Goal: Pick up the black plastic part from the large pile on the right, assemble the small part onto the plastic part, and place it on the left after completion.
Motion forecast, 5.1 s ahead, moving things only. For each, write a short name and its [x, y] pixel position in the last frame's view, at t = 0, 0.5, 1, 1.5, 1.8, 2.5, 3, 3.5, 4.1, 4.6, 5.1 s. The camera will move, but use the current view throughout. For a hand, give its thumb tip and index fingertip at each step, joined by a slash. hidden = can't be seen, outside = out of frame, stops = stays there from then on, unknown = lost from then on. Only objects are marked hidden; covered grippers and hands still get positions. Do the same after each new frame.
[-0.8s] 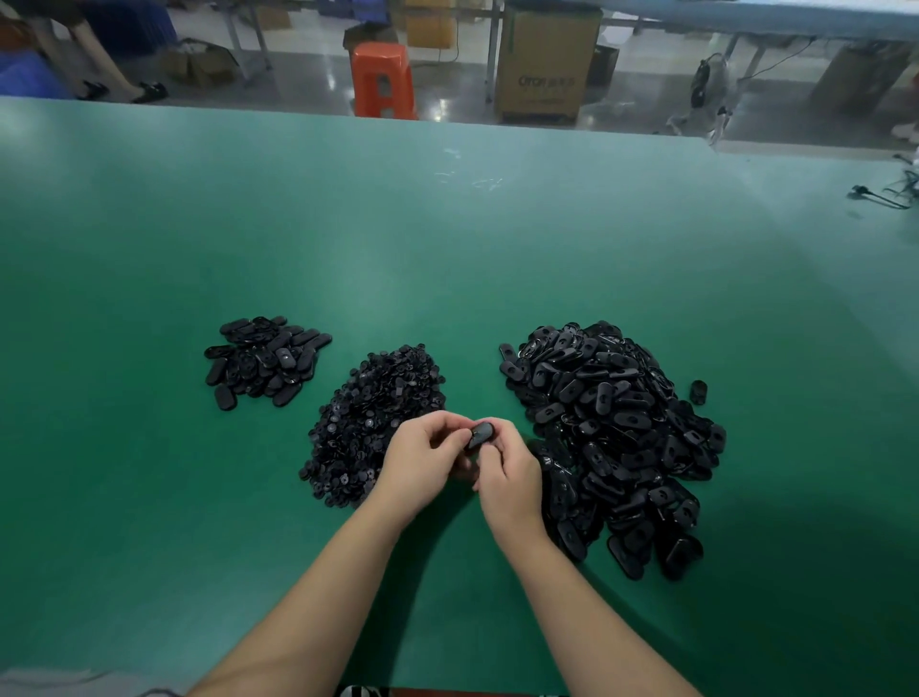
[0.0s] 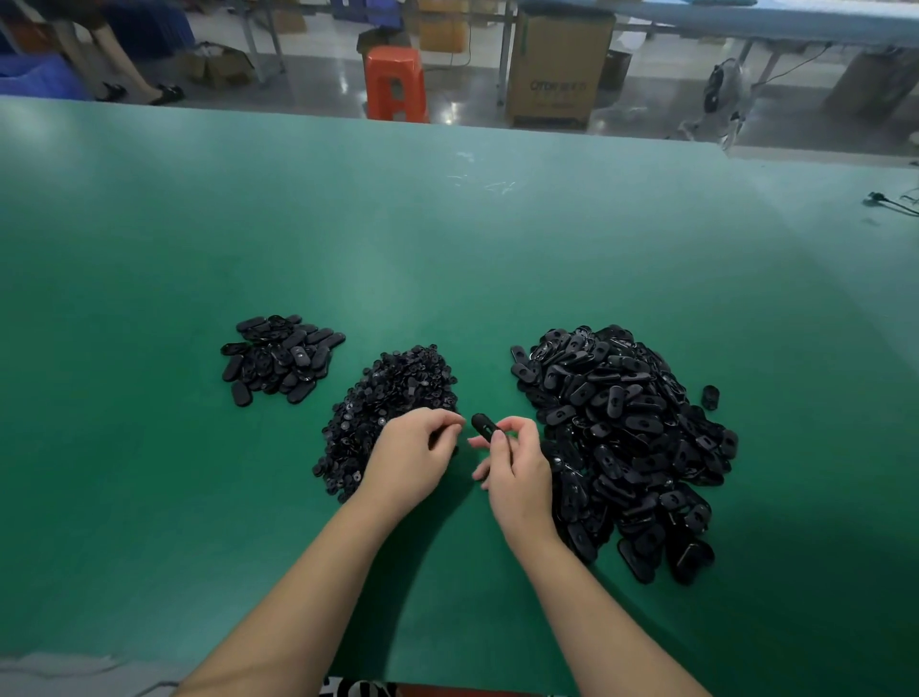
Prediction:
small black plastic button: hidden hidden hidden hidden hidden [452, 406] [458, 411] [479, 422] [489, 427] hidden hidden
left hand: [453, 424]/[463, 420] [470, 428]/[490, 416] [403, 409]/[401, 407] [394, 410]/[390, 418] [412, 413]/[405, 412] [451, 412]/[456, 397] [455, 417]/[464, 404] [471, 422]/[476, 421] [482, 429]/[485, 429] [490, 423]/[485, 410] [485, 434]/[488, 428]

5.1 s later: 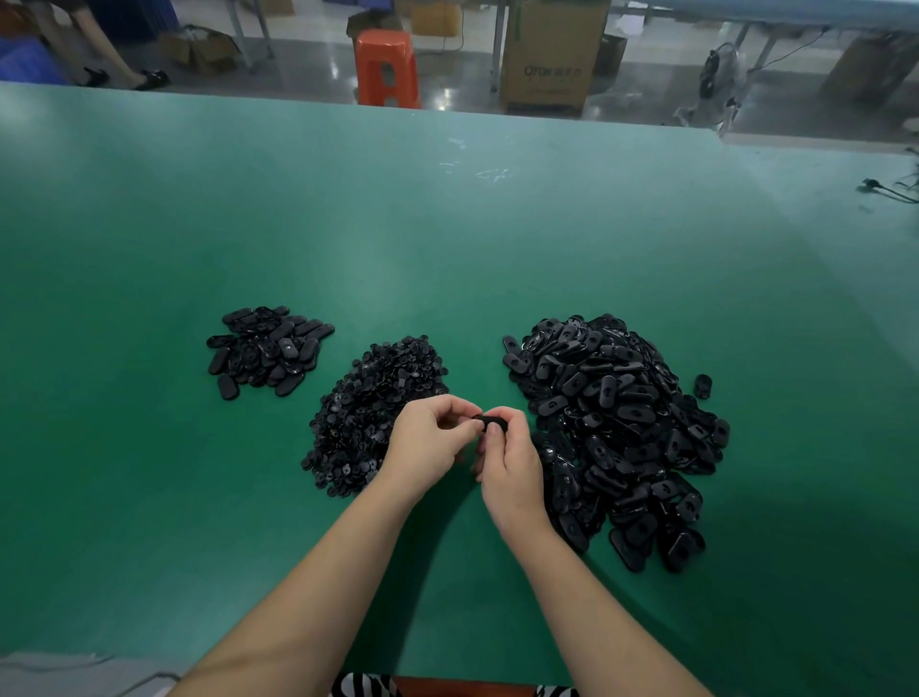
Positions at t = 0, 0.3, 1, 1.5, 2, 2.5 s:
black oval plastic part: [490, 423] [488, 424] [490, 426] [488, 429] [434, 390] [243, 346]
left hand: [476, 425]/[479, 420] [475, 425]/[476, 425] [481, 428]/[479, 430] [470, 427]/[477, 434] [422, 396]/[424, 396] [243, 359]/[239, 360]
right hand: [491, 425]/[483, 421] [493, 426]/[483, 421] [491, 428]/[484, 422] [486, 430]/[481, 426] [472, 431]/[481, 413] [464, 432]/[470, 417]

